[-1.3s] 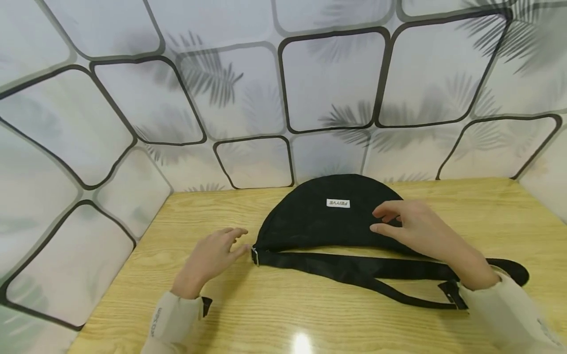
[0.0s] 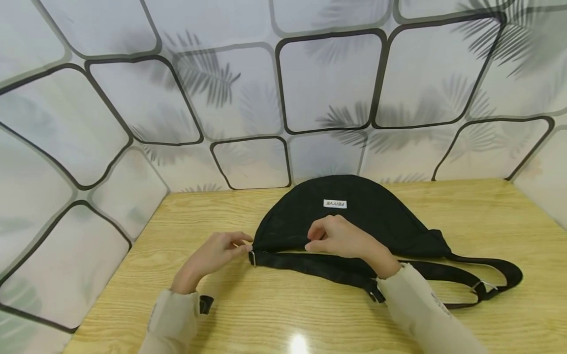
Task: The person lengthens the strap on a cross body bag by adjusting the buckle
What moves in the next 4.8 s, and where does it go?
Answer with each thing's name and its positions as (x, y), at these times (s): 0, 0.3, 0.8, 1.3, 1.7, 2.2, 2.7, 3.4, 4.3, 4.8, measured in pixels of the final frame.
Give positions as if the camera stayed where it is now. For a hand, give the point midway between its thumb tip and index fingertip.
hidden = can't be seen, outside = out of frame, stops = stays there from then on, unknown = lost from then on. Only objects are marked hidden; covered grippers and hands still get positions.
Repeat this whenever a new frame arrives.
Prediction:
left hand: (253, 244) (253, 245) (255, 248) (256, 246) (258, 244) (261, 244) (261, 238) stops
right hand: (305, 243) (296, 248) (287, 252) (278, 255) (273, 257) (275, 249) (266, 241) (269, 241) (278, 240) (273, 238)

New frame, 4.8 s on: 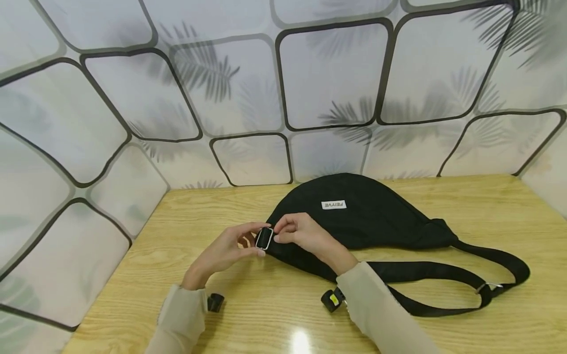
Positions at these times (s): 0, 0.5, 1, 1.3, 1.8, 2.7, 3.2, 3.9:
right hand: (274, 237) (275, 243) (287, 245) (278, 243) (291, 245) (267, 239) (266, 241) (279, 239)

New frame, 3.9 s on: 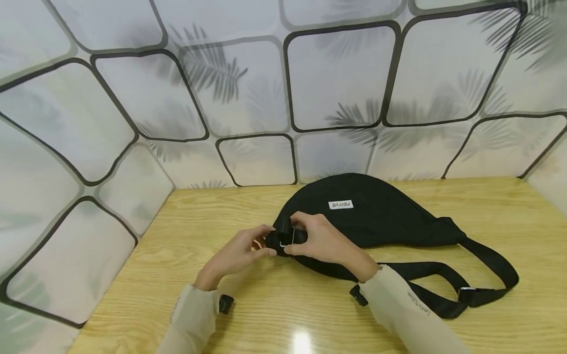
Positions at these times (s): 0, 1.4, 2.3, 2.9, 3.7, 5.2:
black cross body bag with strap: (352, 221) (350, 211) stops
left hand: (278, 242) (272, 241) (308, 239) (321, 245) (323, 239) (321, 228)
right hand: (285, 239) (323, 240) (320, 241) (319, 240) (341, 241) (340, 235)

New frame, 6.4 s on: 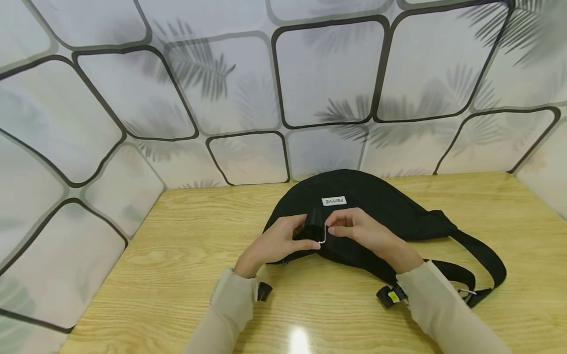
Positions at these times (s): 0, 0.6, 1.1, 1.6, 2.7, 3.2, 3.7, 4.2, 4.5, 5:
left hand: (314, 240) (314, 237) (321, 233) (321, 241) (316, 237) (314, 232) (312, 231) (307, 234) (305, 234) (301, 236)
right hand: (327, 232) (339, 236) (330, 230) (326, 224) (311, 230) (316, 230) (324, 228) (338, 231) (344, 232) (352, 228)

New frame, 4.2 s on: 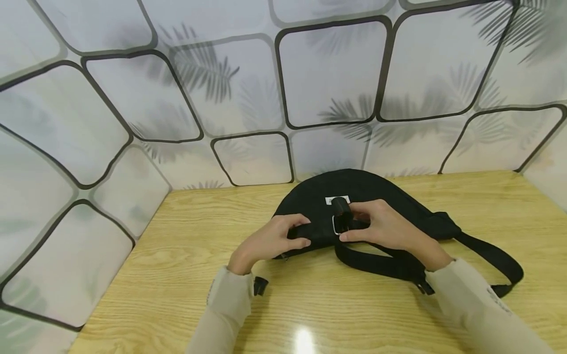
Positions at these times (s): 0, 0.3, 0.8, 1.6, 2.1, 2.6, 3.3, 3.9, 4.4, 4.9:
left hand: (311, 233) (309, 234) (305, 235) (298, 237) (292, 235) (320, 226) (364, 231) (372, 237) (374, 236) (377, 230)
right hand: (342, 230) (348, 231) (355, 228) (372, 229) (376, 232) (373, 234) (372, 233) (379, 235) (395, 236) (389, 231)

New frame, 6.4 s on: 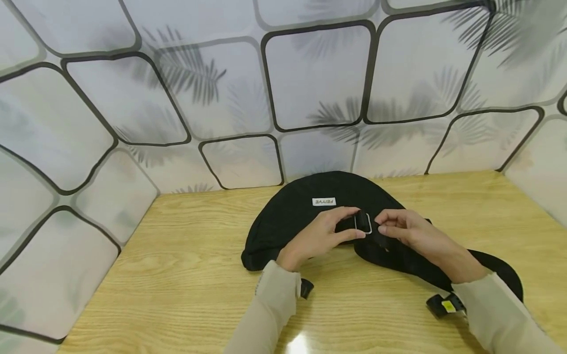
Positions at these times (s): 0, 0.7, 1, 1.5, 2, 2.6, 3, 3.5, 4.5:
left hand: (363, 221) (361, 219) (371, 230) (358, 217) (367, 224) (367, 224) (372, 229) (364, 232) (358, 228)
right hand: (375, 230) (375, 232) (375, 231) (378, 233) (375, 232) (373, 224) (372, 223) (370, 219) (369, 228)

